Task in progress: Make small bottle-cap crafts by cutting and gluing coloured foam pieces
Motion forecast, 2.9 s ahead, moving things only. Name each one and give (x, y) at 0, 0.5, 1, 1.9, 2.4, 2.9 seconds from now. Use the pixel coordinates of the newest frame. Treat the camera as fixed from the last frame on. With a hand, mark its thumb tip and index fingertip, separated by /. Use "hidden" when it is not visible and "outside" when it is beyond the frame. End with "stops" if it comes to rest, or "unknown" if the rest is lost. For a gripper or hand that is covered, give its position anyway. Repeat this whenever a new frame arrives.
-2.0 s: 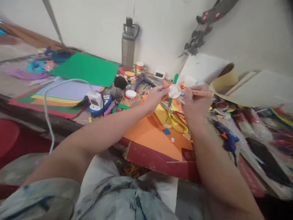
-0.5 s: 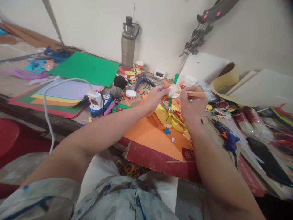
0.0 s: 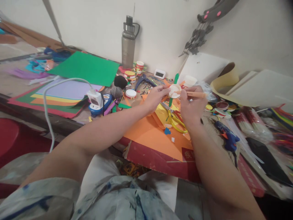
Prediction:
white cap pinwheel with green and orange blades: (174, 91) (175, 92) (174, 91) (160, 78) stops
awl with light orange handle: (194, 94) (195, 94) (194, 94) (179, 94) hidden hidden
left hand: (175, 87)/(171, 92) (175, 89)/(172, 92) (174, 87)/(170, 91) (157, 75)/(154, 79) stops
right hand: (183, 89)/(183, 94) (185, 88)/(184, 93) (184, 88)/(183, 94) (177, 96)/(176, 91) (165, 103)/(168, 99) (171, 98)/(171, 97)

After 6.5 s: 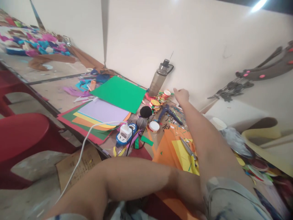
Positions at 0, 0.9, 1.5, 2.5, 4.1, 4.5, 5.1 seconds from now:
left hand: (210, 204)/(211, 207) (214, 130)/(195, 140) (210, 137)/(194, 148) (201, 141)/(198, 145) (219, 218)/(207, 209) unknown
right hand: (175, 89)/(177, 92) (210, 146)/(209, 144) (191, 172)/(188, 171) (208, 153)/(207, 153) (179, 148)/(177, 146) (169, 138)/(168, 137) (157, 129)/(156, 129)

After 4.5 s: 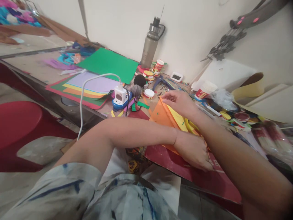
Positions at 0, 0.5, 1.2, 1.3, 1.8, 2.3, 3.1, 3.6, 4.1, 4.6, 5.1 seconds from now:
scissors with yellow and red handles: (188, 123) (188, 123) (188, 123) (188, 123) (188, 123) (188, 123) (188, 123) (188, 123) (186, 117) (205, 103) (224, 97)
small cut-down cup with orange inside: (148, 97) (149, 95) (186, 90) (201, 93) (193, 102) (187, 98) (178, 89) (182, 89) (187, 86) (183, 86) (196, 98)
round white cap: (149, 93) (147, 92) (189, 89) (204, 92) (196, 101) (201, 99) (179, 111) (175, 114) stops
thin wooden stick: hidden (216, 170) (194, 165) stops
right hand: (162, 100)/(161, 100) (150, 97)/(150, 98) (187, 96)/(189, 98) (200, 99)/(202, 101) (192, 107)/(194, 110) (202, 101)/(201, 105) (179, 117)/(179, 120) (188, 110)/(187, 112) (189, 120)/(189, 115) (197, 109)/(201, 101) (204, 104)/(212, 91)

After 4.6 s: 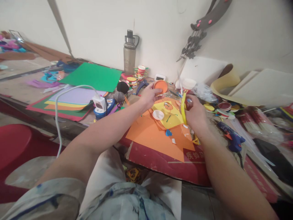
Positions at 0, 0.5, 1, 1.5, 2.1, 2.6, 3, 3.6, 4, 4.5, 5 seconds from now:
scissors with yellow and red handles: (184, 100) (195, 92) (191, 93) (209, 89) (174, 105) stops
small cut-down cup with orange inside: (161, 87) (172, 96) (175, 101) (167, 91) (157, 83) (159, 85) stops
left hand: (164, 91)/(162, 84) (179, 98)/(171, 96) (177, 85)/(179, 97) (168, 79)/(174, 88) (156, 74)/(162, 79) (160, 76)/(166, 78) (162, 77)/(167, 79) (162, 77)/(168, 78) (162, 77)/(168, 79) (164, 78)/(167, 80) (160, 76)/(166, 78)
right hand: (178, 107)/(181, 99) (179, 101)/(186, 88) (179, 100)/(185, 90) (188, 103)/(201, 89) (167, 108)/(170, 112) (166, 108)/(171, 113) (166, 107)/(171, 113) (168, 107)/(170, 112) (168, 107)/(170, 112) (167, 107)/(171, 113) (164, 110)/(170, 112)

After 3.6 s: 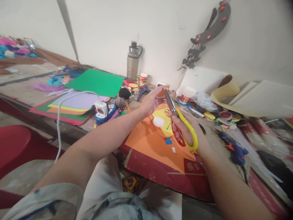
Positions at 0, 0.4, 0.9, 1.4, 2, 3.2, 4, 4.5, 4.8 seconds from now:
scissors with yellow and red handles: (175, 114) (175, 114) (175, 115) (174, 115) (177, 113) (177, 113) (180, 110) stops
left hand: (164, 85)/(169, 86) (164, 85)/(169, 87) (165, 87)/(169, 88) (162, 84)/(167, 86) (159, 82)/(166, 85) (162, 82)/(166, 88) (159, 81)/(166, 93) (164, 83)/(163, 93) (167, 89)/(163, 92)
right hand: (168, 115)/(171, 119) (169, 115)/(171, 120) (168, 115)/(172, 121) (165, 117)/(171, 119) (170, 114)/(174, 122) (172, 115)/(171, 120) (182, 117)/(179, 107) stops

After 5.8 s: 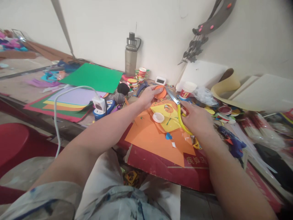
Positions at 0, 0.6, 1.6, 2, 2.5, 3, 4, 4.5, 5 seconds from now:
scissors with yellow and red handles: (179, 105) (178, 105) (177, 106) (177, 106) (176, 107) (176, 106) (174, 108) (174, 108) (175, 110)
small cut-down cup with orange inside: (160, 92) (160, 93) (159, 93) (159, 93) (158, 94) (158, 95) (157, 95) (155, 92) (152, 89)
left hand: (167, 87)/(163, 91) (164, 89)/(164, 91) (162, 88)/(163, 90) (163, 89)/(163, 92) (162, 90)/(162, 93) stops
right hand: (182, 111)/(178, 103) (181, 112)/(178, 105) (177, 113)/(174, 105) (180, 112)/(177, 108) (180, 114)/(175, 107) (179, 114)/(175, 106) (179, 114)/(175, 107) (179, 115)/(174, 107) (177, 115)/(175, 111)

